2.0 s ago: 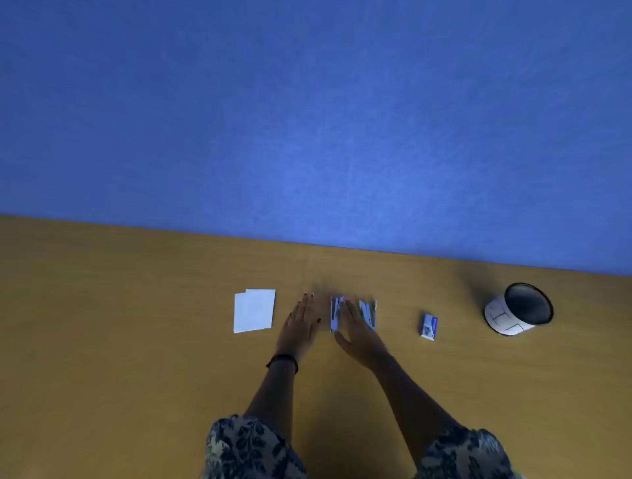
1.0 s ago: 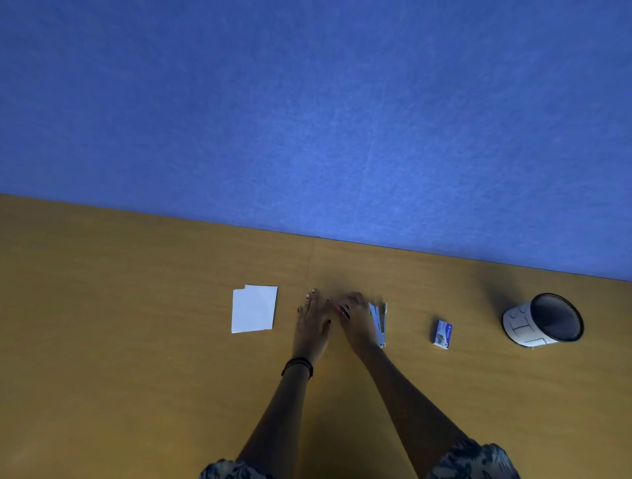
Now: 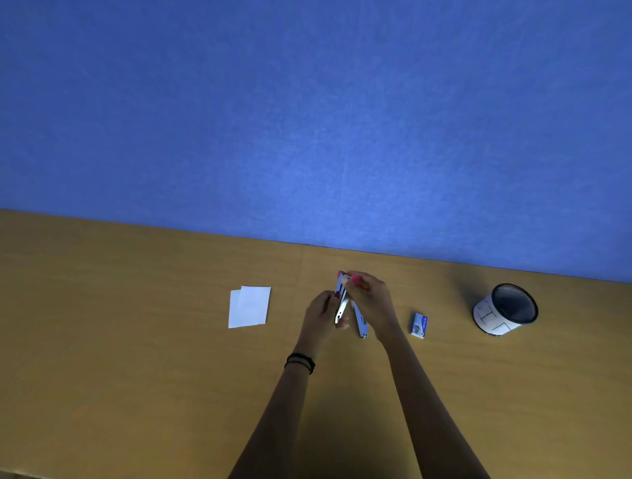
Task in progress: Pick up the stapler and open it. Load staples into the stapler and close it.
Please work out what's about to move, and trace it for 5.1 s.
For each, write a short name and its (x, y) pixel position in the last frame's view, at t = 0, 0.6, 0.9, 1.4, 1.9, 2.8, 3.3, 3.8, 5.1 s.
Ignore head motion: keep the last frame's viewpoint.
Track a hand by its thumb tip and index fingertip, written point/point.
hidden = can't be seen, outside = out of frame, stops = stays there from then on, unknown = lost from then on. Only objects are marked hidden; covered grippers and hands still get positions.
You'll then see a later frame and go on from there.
pink and silver stapler: (343, 297) (354, 303) (357, 312) (360, 321) (367, 320) (369, 322) (369, 322) (368, 323) (377, 343)
left hand: (335, 297)/(345, 306) (348, 304)/(353, 310) (350, 315)/(355, 318) (356, 308)/(365, 306) (361, 308)/(370, 306) (361, 314)/(376, 325) (359, 314)/(375, 326) (355, 314)/(372, 325) (377, 327)/(395, 353)
right hand: (345, 279)/(342, 275) (357, 288)/(359, 295) (363, 303)/(364, 307) (362, 315)/(363, 323) (368, 318)/(367, 322) (372, 319)/(372, 323) (371, 319)/(370, 322) (372, 321)/(371, 325) (415, 302)/(405, 295)

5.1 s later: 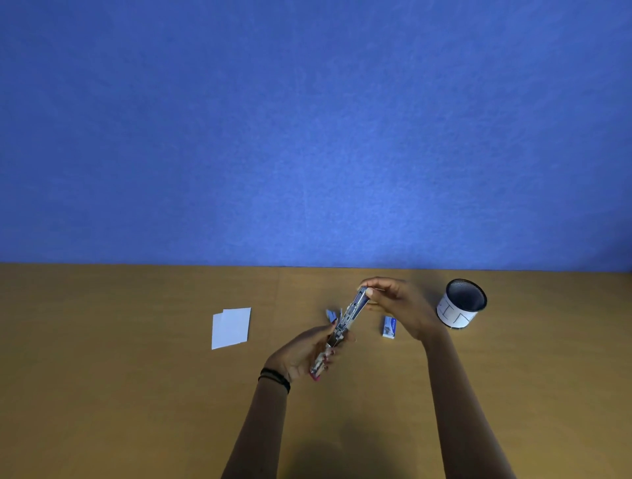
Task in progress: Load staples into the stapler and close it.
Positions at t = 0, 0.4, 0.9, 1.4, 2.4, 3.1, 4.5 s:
pink and silver stapler: (339, 333) (341, 322) (340, 319) (338, 325) (338, 317) (322, 320) (358, 316)
left hand: (338, 319)/(355, 340) (339, 313)/(355, 325) (343, 309)/(348, 324) (338, 313)/(346, 322) (337, 303)/(348, 312) (317, 306)/(330, 313) (359, 310)/(356, 305)
right hand: (367, 293)/(358, 288) (369, 276)/(353, 284) (345, 285)/(336, 291) (342, 304)/(331, 296) (344, 297)/(336, 296) (323, 318)/(324, 319) (368, 316)/(359, 313)

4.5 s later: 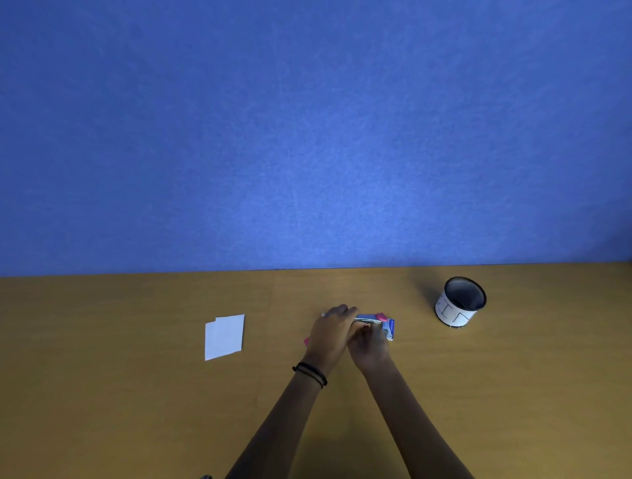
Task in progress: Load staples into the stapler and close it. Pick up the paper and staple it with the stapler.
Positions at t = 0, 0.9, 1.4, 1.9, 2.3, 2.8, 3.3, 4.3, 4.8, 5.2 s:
pink and silver stapler: (355, 322) (336, 320) (327, 318) (324, 321) (315, 338) (346, 383) (345, 369) (343, 382) (342, 388) (342, 390)
small blue and white staple box: (389, 330) (389, 330) (389, 330) (389, 330) (389, 330) (389, 330) (389, 330) (384, 328) (378, 338) (369, 352)
left hand: (356, 316)/(353, 310) (329, 311)/(341, 319) (321, 311)/(334, 314) (318, 311)/(332, 311) (311, 325)/(320, 332) (353, 384)/(360, 384) (344, 372)/(341, 377) (344, 365)/(340, 358) (348, 378)/(349, 375) (347, 370)/(350, 373)

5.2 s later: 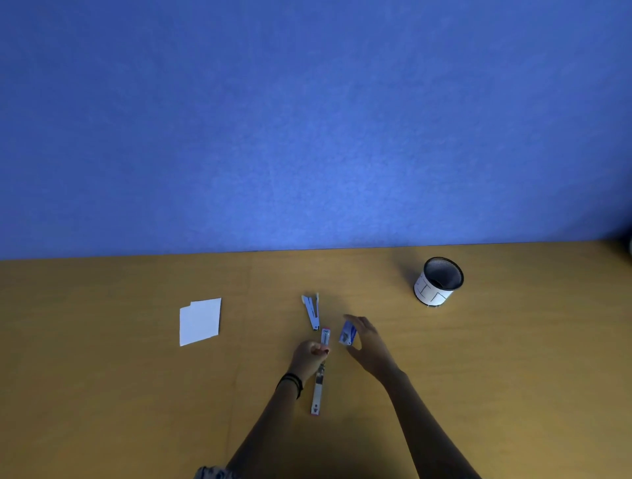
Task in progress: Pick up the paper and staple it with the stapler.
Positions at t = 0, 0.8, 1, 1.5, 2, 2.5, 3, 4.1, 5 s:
small blue and white staple box: (348, 333) (326, 325) (324, 316) (326, 307) (329, 313) (327, 317) stops
left hand: (326, 351)/(329, 354) (318, 315)/(334, 322) (319, 310)/(335, 313) (318, 302)/(335, 302) (322, 304)/(337, 308) (323, 307)/(337, 314) (321, 311)/(335, 316) (321, 308)/(337, 315) (322, 311)/(333, 319)
right hand: (347, 345)/(345, 314) (328, 337)/(323, 304) (326, 329)/(321, 297) (325, 319)/(330, 289) (342, 299)/(335, 294) (337, 307)/(331, 295) (339, 305)/(335, 300) (338, 304)/(334, 305) (336, 307)/(333, 307)

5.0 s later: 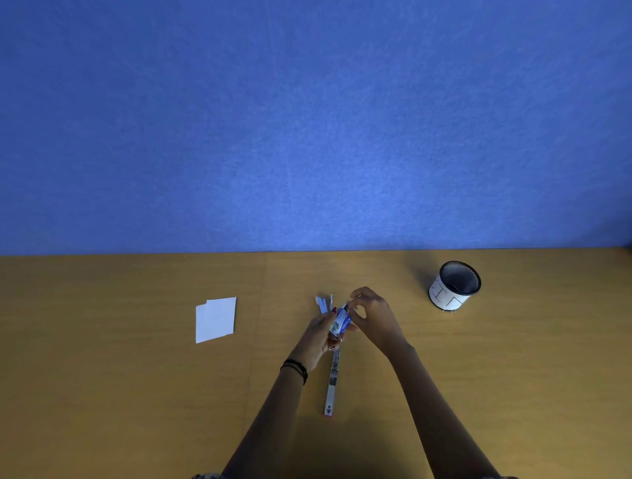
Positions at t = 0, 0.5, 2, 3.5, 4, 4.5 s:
small blue and white staple box: (341, 322) (341, 319) (341, 325) (375, 304) (383, 301) (391, 299)
strip of metal staples: hidden (351, 303) (369, 312) hidden hidden hidden
left hand: (337, 313)/(347, 321) (335, 311)/(348, 316) (336, 314)/(348, 314) (329, 313)/(338, 317) (337, 352)/(338, 353) (341, 356)/(342, 352)
right hand: (351, 309)/(348, 309) (354, 301)/(353, 301) (352, 311)/(350, 313) (382, 307)/(382, 309) unknown

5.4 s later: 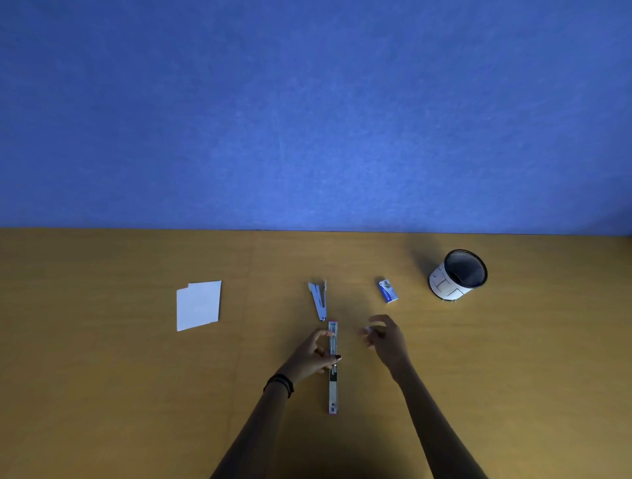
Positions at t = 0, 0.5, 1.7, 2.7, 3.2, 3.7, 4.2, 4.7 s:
pink and silver stapler: (333, 367) (333, 370) (335, 370) (335, 369) (335, 368) (331, 360) (334, 347) (338, 341)
strip of metal staples: (368, 330) (337, 339) hidden hidden hidden hidden hidden hidden
left hand: (339, 358)/(334, 335) (340, 362)/(334, 336) (340, 364)/(333, 333) (339, 363)/(336, 337) (327, 344)/(335, 342) (329, 329)/(333, 355) (336, 324)/(345, 340) (341, 319)/(348, 336)
right hand: (370, 331)/(369, 323) (339, 346)/(334, 344) (334, 351)/(330, 329) (347, 362)/(342, 360) (334, 363)/(334, 359) (342, 344)/(339, 344) (348, 326)/(349, 326) (350, 319)/(349, 316)

